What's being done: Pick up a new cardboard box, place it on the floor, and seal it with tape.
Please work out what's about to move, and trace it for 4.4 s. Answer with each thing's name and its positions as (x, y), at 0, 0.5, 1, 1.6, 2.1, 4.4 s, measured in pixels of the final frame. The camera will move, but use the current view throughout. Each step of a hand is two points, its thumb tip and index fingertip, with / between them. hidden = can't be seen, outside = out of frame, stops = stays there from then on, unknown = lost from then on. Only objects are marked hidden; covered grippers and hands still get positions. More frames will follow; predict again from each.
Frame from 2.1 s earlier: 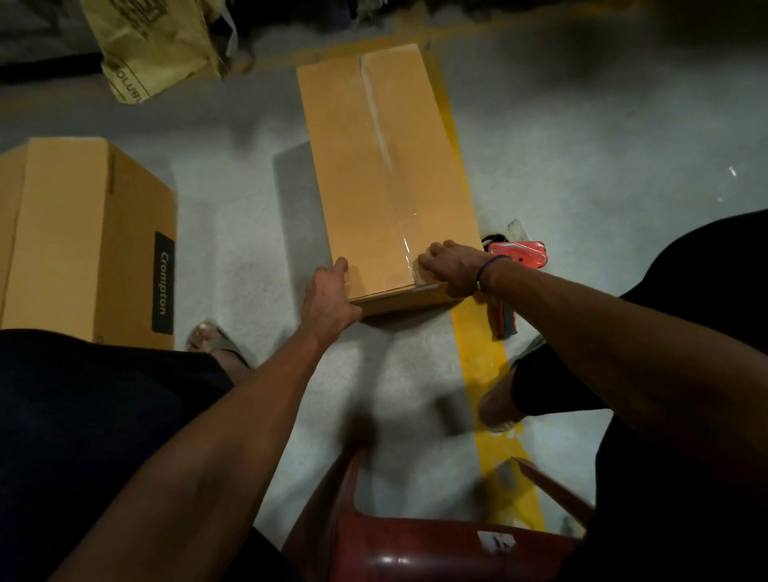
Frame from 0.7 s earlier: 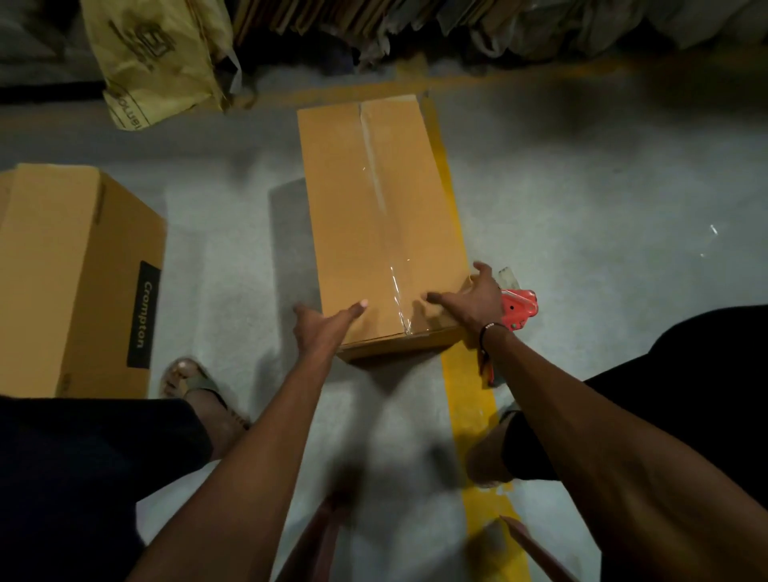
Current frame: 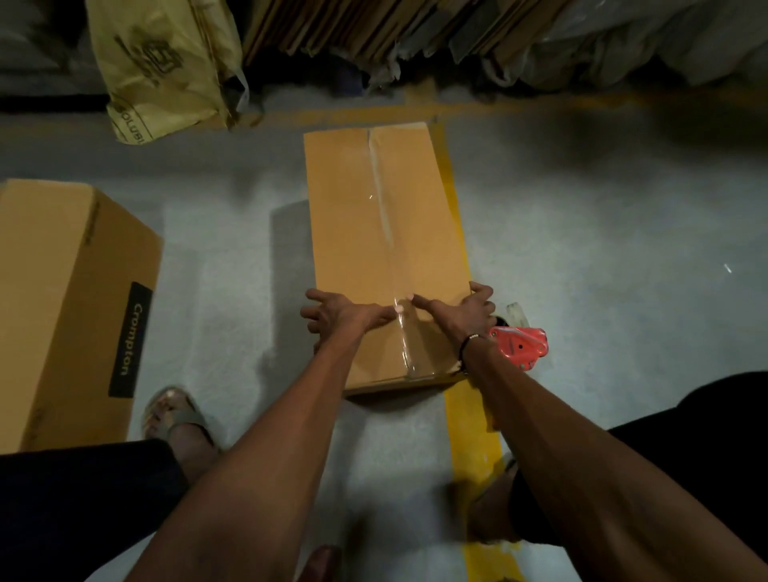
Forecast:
taped brown cardboard box: (388, 256) (387, 258) (364, 291) (343, 282) (342, 275) (381, 253)
red tape dispenser: (515, 350) (515, 350) (515, 350) (515, 350) (515, 350) (544, 313)
left hand: (400, 311)/(311, 297) (383, 315)/(314, 295) (343, 349)/(316, 358) (254, 280)/(183, 265) (264, 310)/(189, 302) (441, 326)/(436, 310)
right hand: (411, 294)/(470, 287) (407, 300)/(467, 289) (399, 350)/(503, 344) (426, 302)/(461, 239) (440, 282)/(492, 265) (524, 313)/(519, 313)

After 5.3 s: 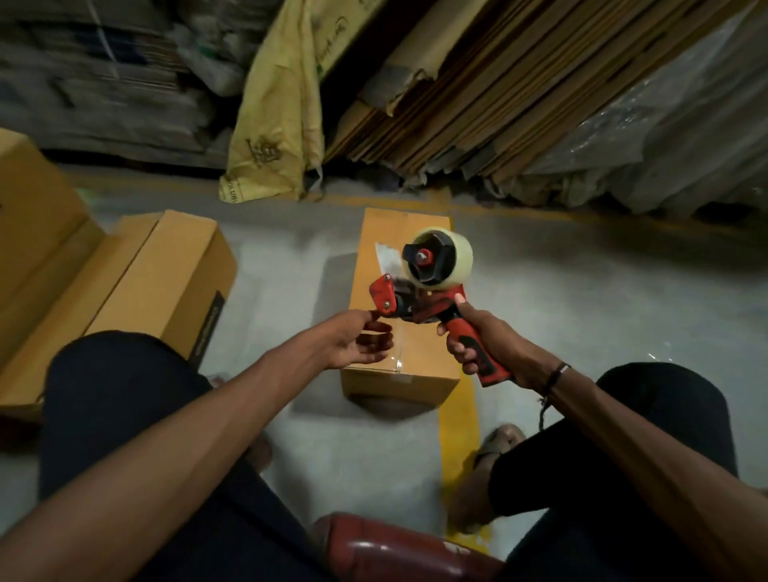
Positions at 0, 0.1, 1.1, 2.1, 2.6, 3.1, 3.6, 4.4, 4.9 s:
taped brown cardboard box: (404, 306) (404, 306) (404, 306) (404, 306) (404, 306) (404, 306) (403, 292) stops
red tape dispenser: (432, 292) (420, 295) (410, 301) (407, 346) (401, 352) (400, 358) (427, 365) (477, 365) (484, 367)
left hand: (382, 322)/(390, 330) (388, 321)/(398, 328) (374, 326)/(381, 329) (335, 361)/(324, 356) (335, 361)/(324, 358) (339, 347)/(336, 355) (360, 361)/(340, 358) (444, 380)/(442, 364) (478, 325)/(459, 360)
right hand: (457, 294)/(443, 335) (446, 300)/(435, 337) (445, 295)/(438, 343) (437, 334)/(456, 378) (432, 337)/(451, 383) (434, 359)/(430, 361) (464, 364)/(461, 339) (507, 352)/(519, 383) (509, 356)/(521, 386)

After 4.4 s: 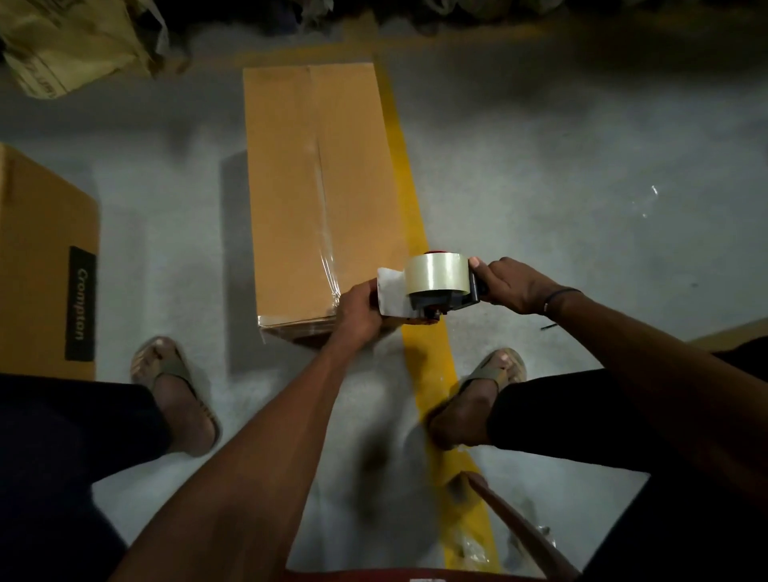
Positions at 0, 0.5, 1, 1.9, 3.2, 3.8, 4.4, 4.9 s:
red tape dispenser: (434, 288) (442, 286) (450, 276) (443, 277) (453, 285) stops
left hand: (396, 313)/(391, 291) (427, 238)/(412, 280) (451, 251)/(391, 270) (405, 295)/(388, 279) (376, 299)/(375, 267) (354, 313)/(355, 295) (324, 326)/(331, 290) (266, 336)/(270, 290)
right hand: (470, 262)/(489, 297) (474, 264)/(492, 296) (489, 257)/(504, 292) (448, 314)/(459, 317) (426, 291)/(422, 287) (367, 314)/(369, 295) (382, 315)/(370, 291) (402, 310)/(373, 298)

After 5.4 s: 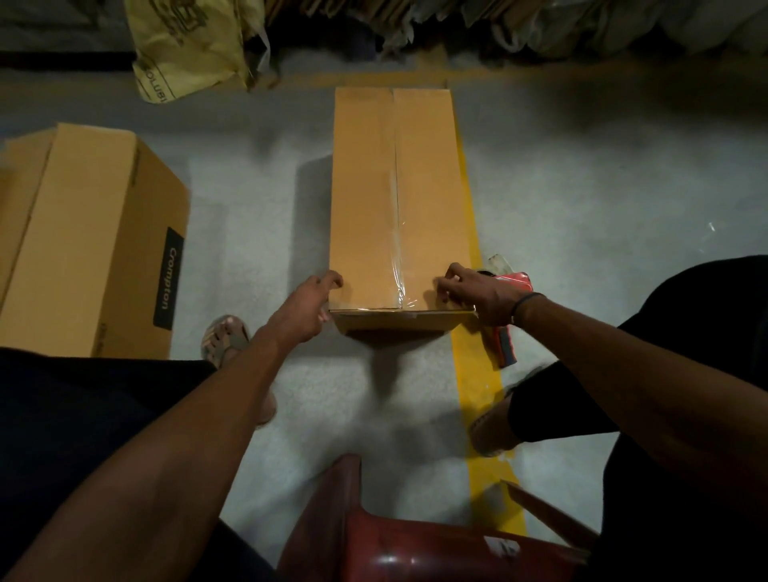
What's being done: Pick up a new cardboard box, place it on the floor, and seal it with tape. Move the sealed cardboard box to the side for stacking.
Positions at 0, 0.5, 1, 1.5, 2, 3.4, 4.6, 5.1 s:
taped brown cardboard box: (398, 204) (400, 205) (400, 205) (400, 201) (401, 195) (407, 165) outside outside
left hand: (312, 316)/(338, 287) (337, 320)/(341, 286) (348, 321)/(343, 279) (390, 305)/(326, 272) (395, 256)/(322, 233) (386, 259)/(330, 227) outside outside
right hand: (480, 319)/(443, 300) (467, 306)/(449, 296) (448, 313)/(444, 297) (418, 300)/(477, 271) (403, 250)/(470, 238) (433, 237)/(470, 210) outside outside

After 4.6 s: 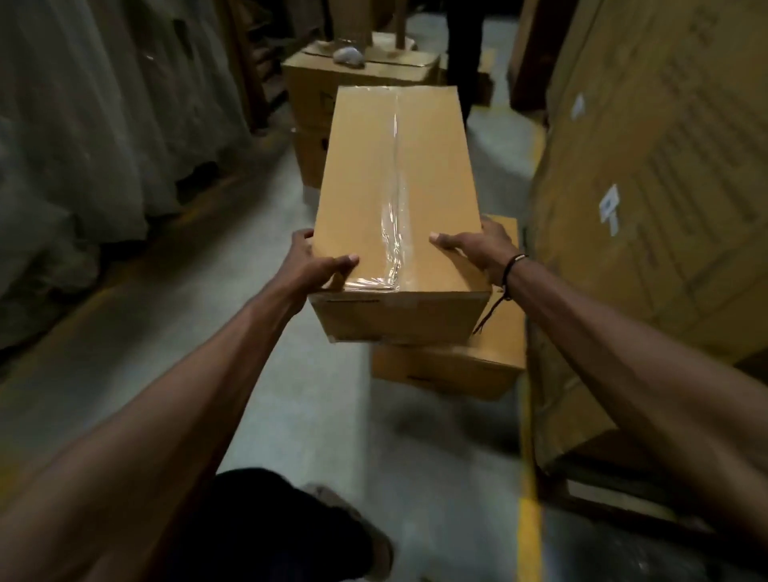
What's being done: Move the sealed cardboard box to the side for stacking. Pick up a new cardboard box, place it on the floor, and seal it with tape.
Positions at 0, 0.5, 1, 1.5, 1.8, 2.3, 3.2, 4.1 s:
taped brown cardboard box: (397, 206) (484, 243) (494, 245) (496, 252) (496, 252) hidden hidden hidden
left hand: (358, 256)/(317, 232) (445, 270)/(413, 250) (460, 271)/(426, 251) (304, 236)/(284, 234) outside unknown
right hand: (430, 234)/(457, 227) (507, 261)/(533, 260) (516, 265)/(550, 240) (359, 246)/(380, 214) outside unknown

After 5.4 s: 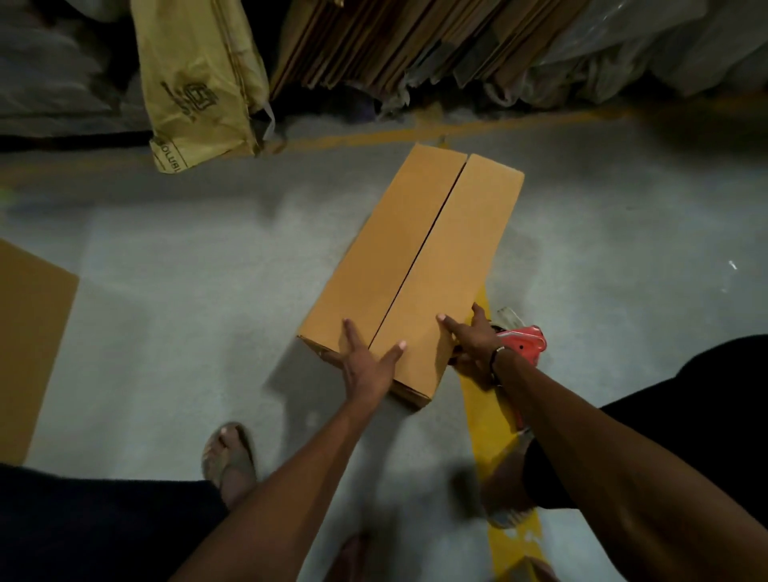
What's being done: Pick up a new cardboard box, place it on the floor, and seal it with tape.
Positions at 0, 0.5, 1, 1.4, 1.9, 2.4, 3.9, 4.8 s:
red tape dispenser: (517, 348) (517, 348) (513, 349) (511, 337) (588, 286) (501, 263) (305, 296) (323, 316)
brown cardboard box with untaped flaps: (416, 270) (386, 265) (386, 258) (385, 260) (399, 282) (415, 336) (445, 323) (445, 323)
left hand: (406, 342)/(348, 316) (341, 341)/(303, 303) (456, 315)/(424, 247) (439, 303)/(429, 248) (440, 345)/(449, 286) (421, 388)/(447, 345) (249, 328)/(253, 323) (262, 346)/(266, 342)
right hand: (440, 317)/(469, 305) (454, 331)/(462, 347) (507, 347)/(530, 374) (516, 339)/(518, 374) (628, 310)/(596, 337) (561, 248)/(518, 305) (349, 254)/(362, 322) (359, 291)/(377, 304)

